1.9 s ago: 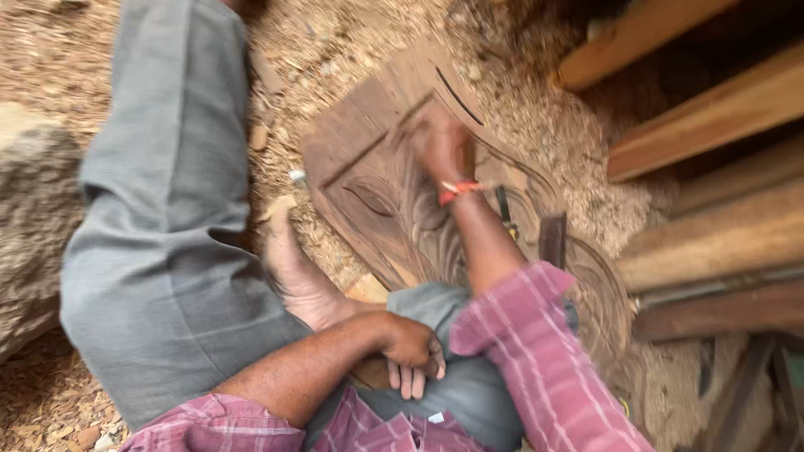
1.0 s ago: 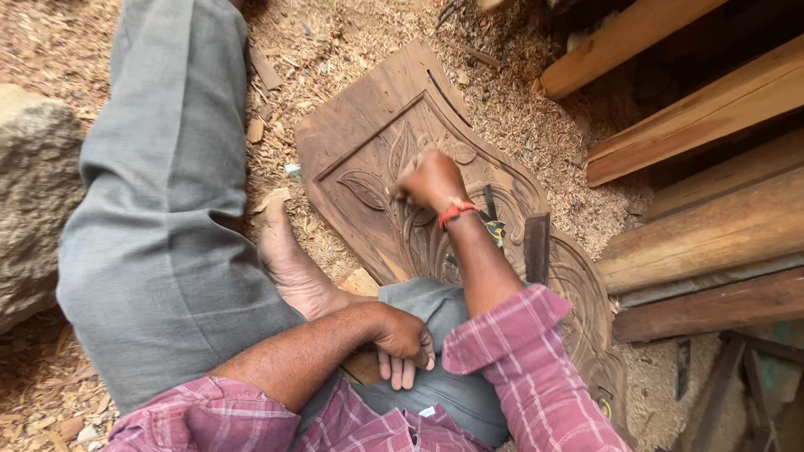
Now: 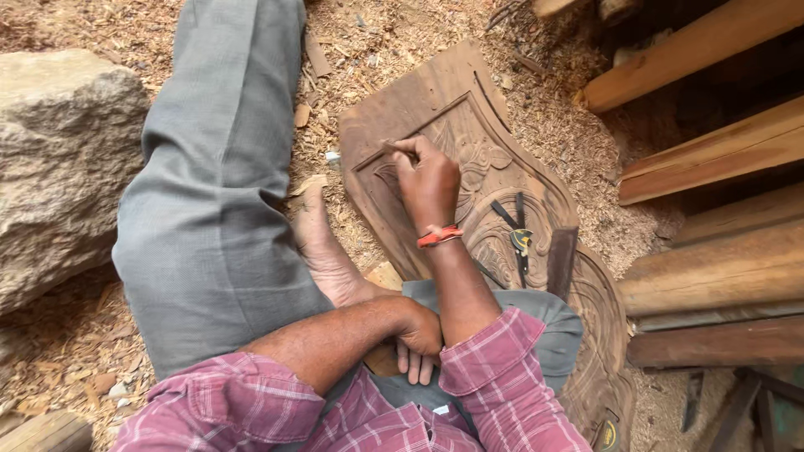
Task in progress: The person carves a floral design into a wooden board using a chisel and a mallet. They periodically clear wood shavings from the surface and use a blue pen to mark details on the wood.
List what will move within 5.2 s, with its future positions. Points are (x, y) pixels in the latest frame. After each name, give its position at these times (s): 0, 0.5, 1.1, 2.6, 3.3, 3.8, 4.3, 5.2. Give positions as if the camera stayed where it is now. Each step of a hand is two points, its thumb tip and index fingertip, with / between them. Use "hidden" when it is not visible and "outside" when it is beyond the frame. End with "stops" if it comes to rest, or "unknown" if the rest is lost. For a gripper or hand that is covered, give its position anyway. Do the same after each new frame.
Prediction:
small folded brown sandpaper: (393, 147) (389, 195) (466, 141) (518, 243) (477, 218) hidden hidden (483, 224)
left hand: (446, 372)/(430, 386) (444, 366)/(443, 371) (425, 368)/(425, 372) (439, 228)/(436, 199) (471, 223)/(472, 215) (472, 207)/(467, 208) (475, 195)/(472, 195) (479, 232)/(479, 203)
right hand: (399, 155)/(399, 147) (392, 202)/(387, 200) (457, 146)/(463, 127) (523, 249)/(521, 242) (573, 222)/(573, 218) (581, 226)/(581, 222) (587, 231)/(586, 224) (489, 234)/(489, 226)

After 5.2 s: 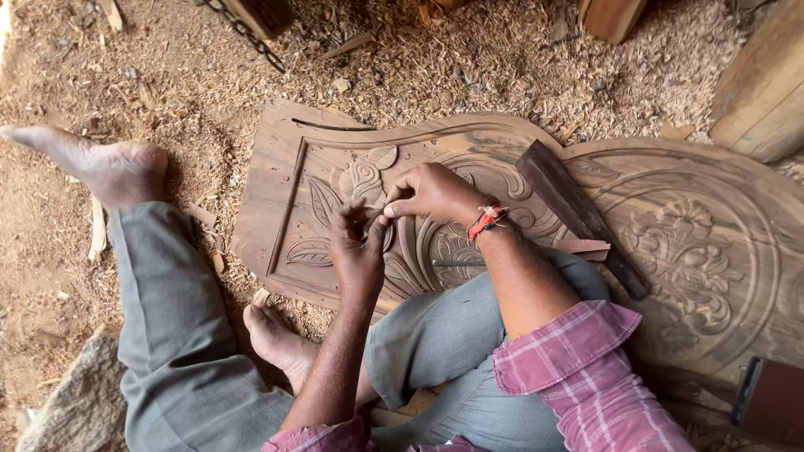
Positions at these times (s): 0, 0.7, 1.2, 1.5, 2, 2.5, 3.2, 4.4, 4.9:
small folded brown sandpaper: (381, 211) (398, 156) (417, 147) (470, 112) (378, 145) (352, 143) (318, 140) (299, 225) (289, 221)
left hand: (385, 219)/(363, 199) (413, 265)/(366, 222) (416, 267)/(368, 223) (413, 266)/(365, 222) (412, 263)/(368, 223) (422, 252)/(375, 210) (417, 250)/(382, 207) (425, 250)/(399, 213) (428, 252)/(396, 214)
right hand: (388, 215)/(390, 205) (415, 146)/(413, 147) (438, 134)/(438, 144) (464, 108)/(466, 109) (380, 152)/(386, 147) (347, 132)/(353, 134) (322, 144)/(313, 132) (296, 229)/(298, 225) (285, 241)/(281, 237)

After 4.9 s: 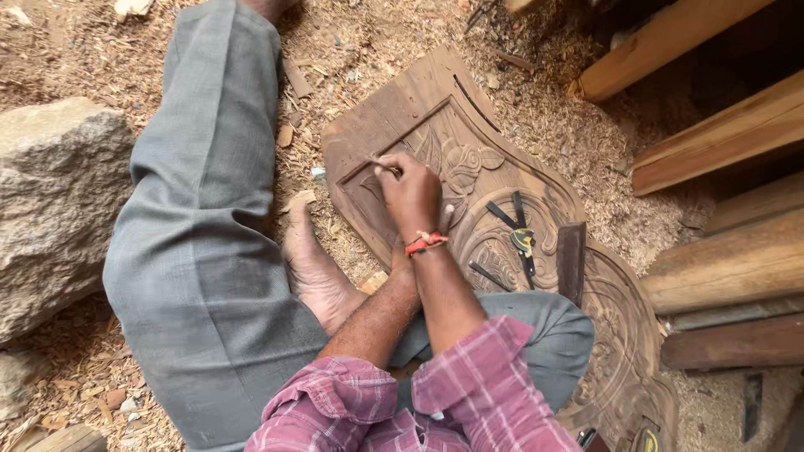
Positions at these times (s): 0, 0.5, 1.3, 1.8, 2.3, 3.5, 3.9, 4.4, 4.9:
small folded brown sandpaper: (383, 164) (502, 226) (463, 256) (418, 249) (346, 188) hidden (355, 154) (486, 213) (463, 200)
left hand: (439, 266)/(432, 220) (443, 275)/(437, 215) (323, 219)/(333, 210) (341, 221)/(348, 210) (333, 214)/(341, 203) (271, 187)/(278, 176) (282, 193)/(289, 181) (417, 262)/(406, 203) (443, 239)/(443, 198)
right hand: (364, 176)/(361, 169) (512, 233)/(513, 222) (465, 259)/(462, 251) (421, 243)/(420, 239) (356, 199)/(354, 193) (345, 200)/(342, 197) (358, 167)/(365, 148) (480, 221)/(492, 201) (470, 208)/(467, 200)

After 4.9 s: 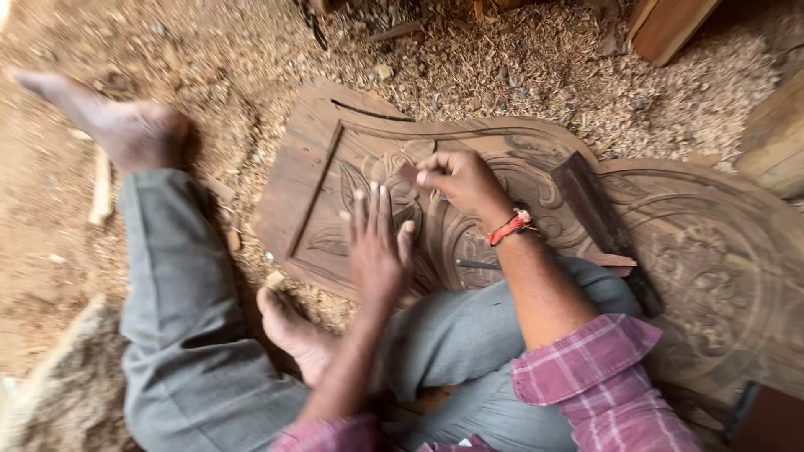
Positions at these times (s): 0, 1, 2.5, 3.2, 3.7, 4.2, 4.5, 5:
small folded brown sandpaper: (410, 176) (378, 176) (367, 177) (379, 151) (385, 171) (381, 186) (369, 190) (348, 198)
flat steel chisel with bright tip: (463, 189) (463, 189) (463, 189) (463, 189) (463, 189) (463, 189) (463, 189) (428, 184)
left hand: (409, 225)/(381, 191) (381, 180)/(375, 177) (369, 171)/(358, 188) (376, 153)/(359, 153) (388, 170)/(378, 180) (382, 186)/(360, 186) (350, 178)/(340, 183) (355, 204)/(344, 210)
right hand: (420, 178)/(416, 173) (476, 128)/(473, 119) (454, 143)/(452, 139) (458, 145)/(455, 139) (462, 142)/(461, 136) (473, 139)/(472, 133) (480, 191)/(478, 187) (448, 151)/(462, 153)

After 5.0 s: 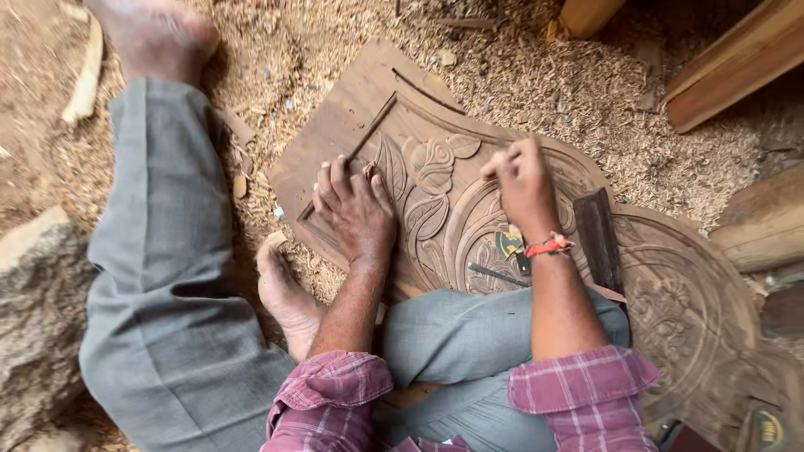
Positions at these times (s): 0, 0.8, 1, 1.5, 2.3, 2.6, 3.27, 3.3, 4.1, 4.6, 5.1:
small folded brown sandpaper: (369, 169) (362, 167) (360, 166) (362, 166) (364, 169) (361, 167) (357, 165) (356, 168) (352, 162) (404, 107) (406, 118)
flat steel chisel with bright tip: (467, 178) (393, 152) (392, 151) (390, 146) (392, 143) (388, 141) (384, 146) (383, 144) (433, 103) (556, 57) (573, 59)
left hand: (377, 178)/(360, 181) (367, 174)/(347, 175) (367, 173)/(348, 175) (367, 172)/(348, 176) (369, 177)/(350, 180) (367, 177)/(348, 178) (363, 173)/(344, 176) (362, 173)/(341, 172) (356, 169)/(343, 178) (403, 115)/(387, 126) (405, 126)/(396, 129)
right hand: (492, 150)/(503, 155) (406, 163)/(404, 152) (404, 162)/(402, 150) (404, 158)/(401, 142) (409, 157)/(406, 145) (408, 153)/(402, 142) (401, 150)/(397, 145) (400, 149)/(397, 142) (447, 116)/(440, 101) (542, 63)/(546, 56) (554, 57)/(561, 42)

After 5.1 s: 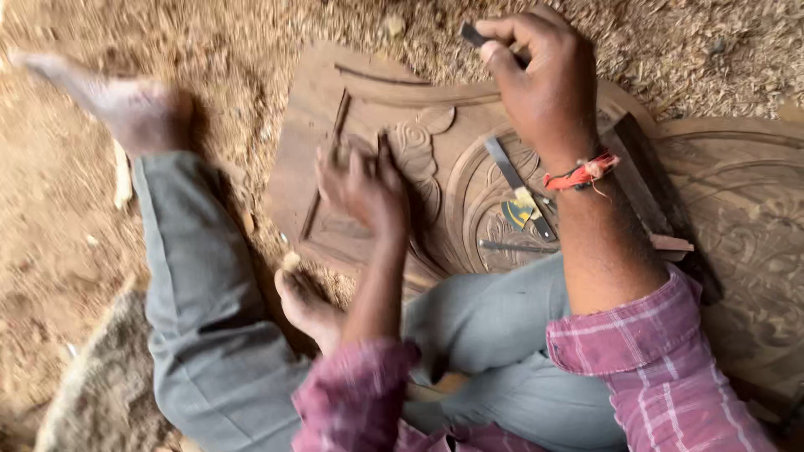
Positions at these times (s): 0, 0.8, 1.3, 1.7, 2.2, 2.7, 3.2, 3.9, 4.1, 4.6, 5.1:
small folded brown sandpaper: (382, 139) (426, 161) (428, 173) (437, 166) (442, 159) (449, 153) (465, 161) (439, 223) (447, 226) (438, 242) (441, 243)
flat steel chisel with bright tip: (487, 44) (495, 46) (497, 41) (501, 44) (475, 45) (475, 48) (480, 58) (538, 171) (574, 191) stops
left hand: (384, 148)/(376, 153) (423, 164)/(395, 145) (426, 183)/(406, 188) (420, 167)/(417, 147) (449, 166)/(427, 164) (446, 159)/(428, 160) (467, 168)/(444, 165) (438, 240)/(426, 221) (439, 236)/(430, 218) (423, 251)/(417, 233) (418, 244)/(419, 227)
right hand: (484, 38)/(483, 19) (495, 47)/(495, 31) (503, 48)/(503, 31) (507, 52)/(506, 36) (490, 55)/(495, 45) (486, 57)/(488, 48) (493, 67)/(490, 50) (512, 159)/(514, 143) (421, 377)/(418, 354) outside outside

